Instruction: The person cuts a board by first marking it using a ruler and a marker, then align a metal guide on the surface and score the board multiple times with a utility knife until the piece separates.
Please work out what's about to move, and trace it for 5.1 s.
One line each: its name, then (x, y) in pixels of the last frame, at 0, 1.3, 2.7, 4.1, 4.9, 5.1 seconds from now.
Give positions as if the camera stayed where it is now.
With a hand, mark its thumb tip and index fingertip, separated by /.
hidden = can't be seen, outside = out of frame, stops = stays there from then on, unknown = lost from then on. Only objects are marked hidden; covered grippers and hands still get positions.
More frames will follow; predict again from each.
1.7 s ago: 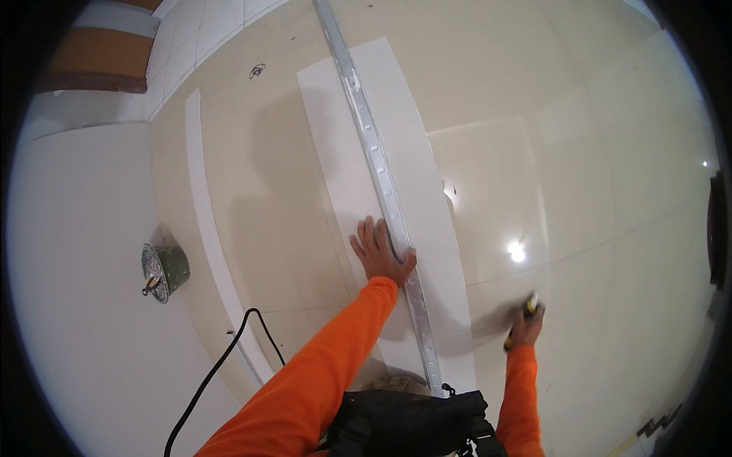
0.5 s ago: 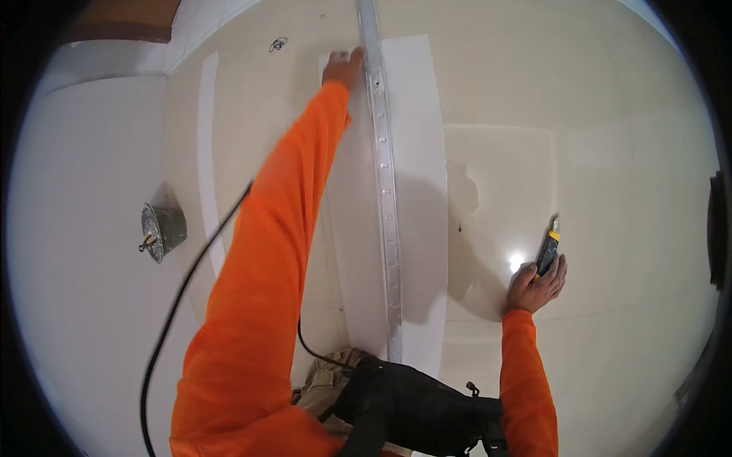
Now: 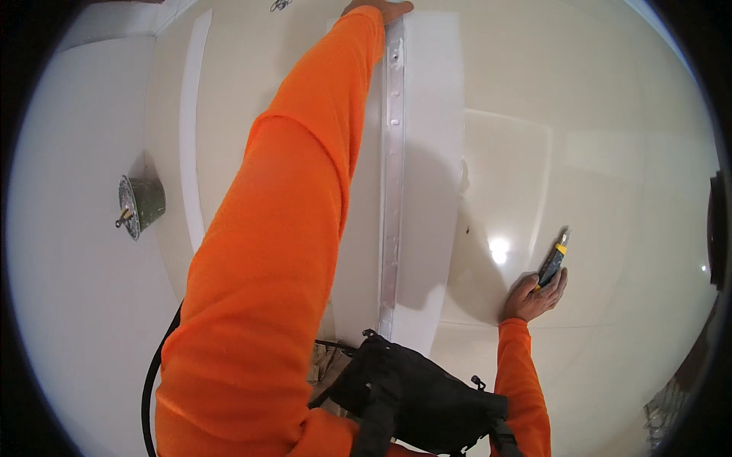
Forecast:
long silver metal guide: (393, 183) (393, 187) (381, 336) (384, 396) (384, 391) (385, 388)
yellow and black utility knife: (552, 263) (554, 262) (425, 398) (385, 412) stops
left hand: (409, 4)/outside outside (433, 219)/(421, 189) (438, 203)/(425, 172) (445, 204)/(431, 173) (446, 197)/(431, 164)
right hand: (539, 275)/(561, 268) (540, 276)/(562, 268) (419, 400)/(417, 393) (388, 409)/(373, 407) stops

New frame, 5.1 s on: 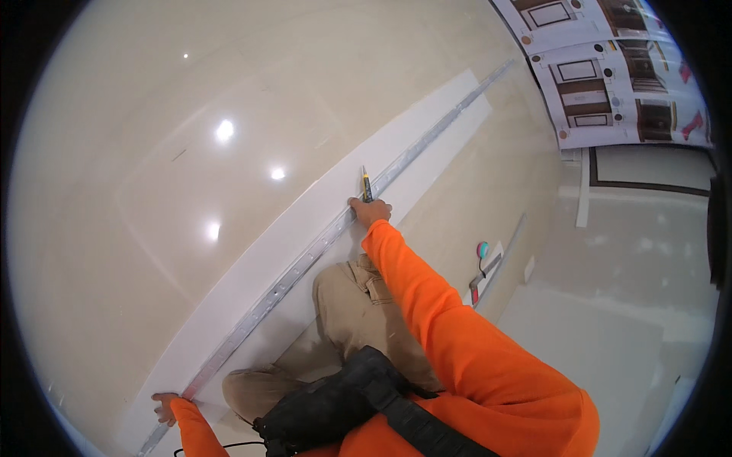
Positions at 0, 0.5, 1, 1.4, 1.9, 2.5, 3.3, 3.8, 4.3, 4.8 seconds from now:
long silver metal guide: (325, 240) (323, 249) (323, 247) (322, 248) (321, 248) (324, 245) (329, 236) (274, 312) (236, 350) (235, 348)
yellow and black utility knife: (366, 189) (374, 190) (377, 186) (379, 184) (379, 183) (385, 191) (395, 213) (388, 214) (397, 187) (392, 177)
left hand: (151, 397)/(155, 413) (156, 399)/(158, 415) (155, 398)/(158, 413) (155, 396)/(159, 412) (154, 396)/(158, 412) (155, 393)/(156, 409) (173, 392)/(173, 402) (204, 403)/(202, 423) (184, 399)/(200, 410) (182, 405)/(190, 411)
right hand: (352, 201)/(372, 210) (357, 202)/(380, 207) (359, 199)/(380, 206) (361, 198)/(380, 205) (360, 198)/(376, 203) (374, 195)/(383, 209) (378, 215)/(376, 224) (381, 204)/(378, 214) (397, 167)/(393, 177) (383, 161)/(387, 170)

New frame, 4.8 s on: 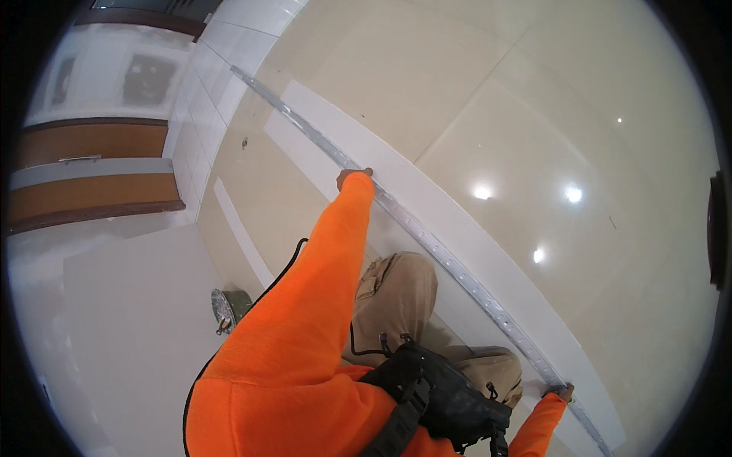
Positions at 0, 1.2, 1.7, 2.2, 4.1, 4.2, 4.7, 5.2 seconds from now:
long silver metal guide: (435, 248) (437, 249) (437, 250) (442, 251) (521, 336) (518, 341) (519, 337) (422, 231)
left hand: (370, 173)/(360, 180) (371, 174)/(362, 179) (369, 175)/(362, 180) (374, 174)/(368, 179) (358, 141)/(361, 155) (363, 143)/(365, 157) (363, 147)/(364, 160) (351, 164)/(336, 178)
right hand: (572, 381)/(563, 385) (571, 383)/(562, 391) (570, 383)/(563, 392) (571, 385)/(565, 393) (562, 374)/(549, 385) (561, 380)/(548, 391) (563, 379)/(553, 389) (569, 379)/(560, 385)

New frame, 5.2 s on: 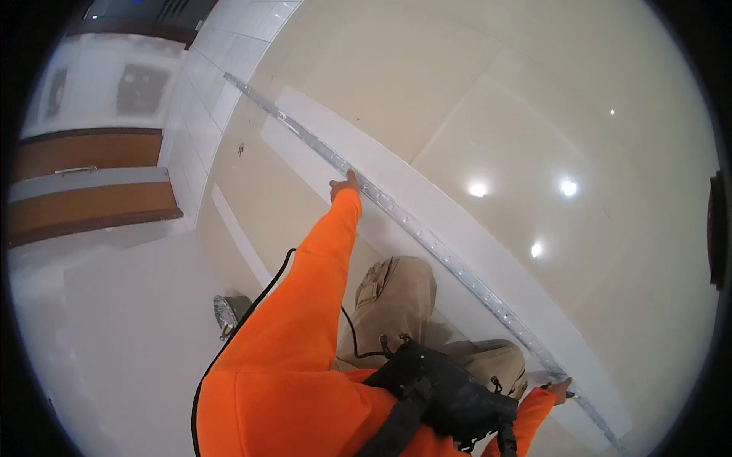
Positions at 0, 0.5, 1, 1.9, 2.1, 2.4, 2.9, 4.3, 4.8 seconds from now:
long silver metal guide: (426, 238) (424, 231) (421, 228) (385, 198) (372, 187) (370, 178) (360, 158) (352, 150) (350, 146)
yellow and black utility knife: (563, 392) (566, 361) (574, 354) (574, 242) (444, 135) (342, 121) (340, 117) (304, 96) (303, 95)
left hand: (353, 172)/(337, 185) (377, 186)/(362, 179) (375, 184)/(358, 176) (350, 161)/(333, 154) (324, 147)/(312, 139) (333, 144)/(321, 137) (351, 147)/(335, 136) stops
right hand: (571, 376)/(562, 383) (557, 355)/(559, 356) (556, 359)/(557, 360) (562, 239)/(574, 232) (439, 132)/(444, 129) (345, 118)/(344, 118) (343, 115)/(344, 114) (311, 105)/(309, 88) (310, 105)/(308, 88)

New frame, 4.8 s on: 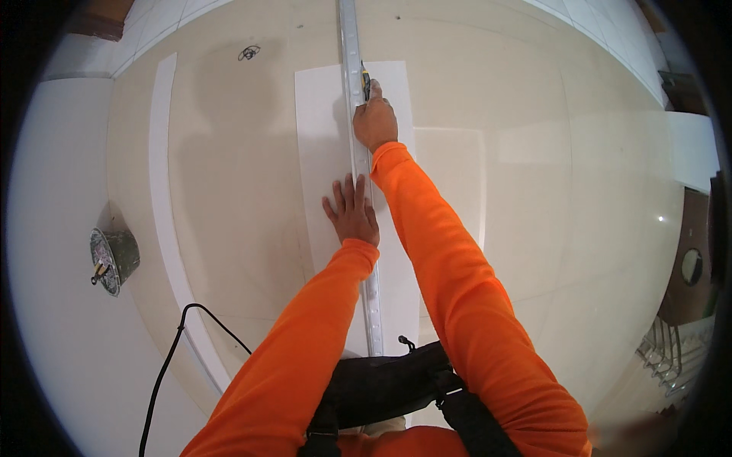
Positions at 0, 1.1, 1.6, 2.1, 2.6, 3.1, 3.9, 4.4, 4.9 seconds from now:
long silver metal guide: (366, 200) hidden (370, 274) (368, 270) (371, 261) (369, 249) (366, 255) (371, 291) (368, 291)
yellow and black utility knife: (366, 86) (364, 80) (366, 88) (366, 115) (375, 165) (375, 167) (371, 167) (376, 220) (390, 340)
right hand: (363, 108)/(378, 82) (360, 104)/(372, 86) (364, 110)/(373, 95) (366, 143)/(375, 125) (370, 186)/(383, 174) (374, 193)/(384, 166) (368, 186)/(375, 165) (379, 249)/(379, 217) (394, 366)/(395, 341)

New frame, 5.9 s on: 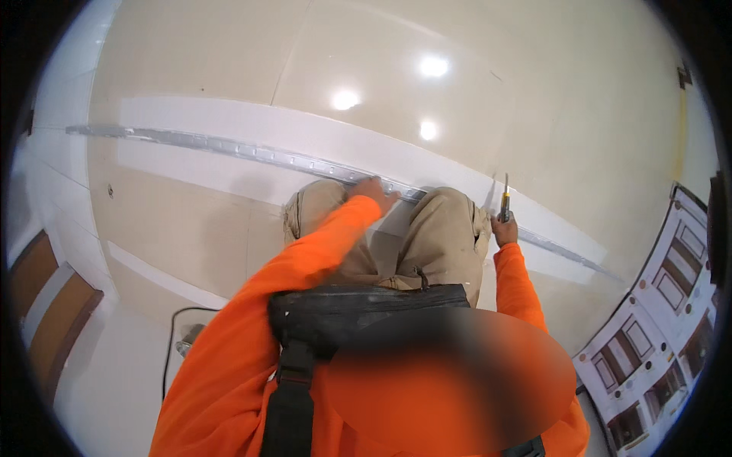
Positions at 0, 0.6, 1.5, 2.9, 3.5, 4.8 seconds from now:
long silver metal guide: (343, 174) (399, 183) (458, 195) (436, 200) (388, 176) (397, 184)
yellow and black utility knife: (504, 205) (463, 182) (478, 184) (472, 193) (348, 145) (347, 164)
left hand: (375, 189)/(353, 175) (384, 179)/(348, 172) (331, 163)/(296, 150) (337, 182)/(300, 174) (389, 177)/(342, 167) (385, 180)/(346, 168)
right hand: (488, 212)/(495, 215) (457, 200)/(470, 196) (472, 201)/(478, 195) (473, 204)/(472, 196) (363, 154)/(358, 141) (360, 174)/(359, 162)

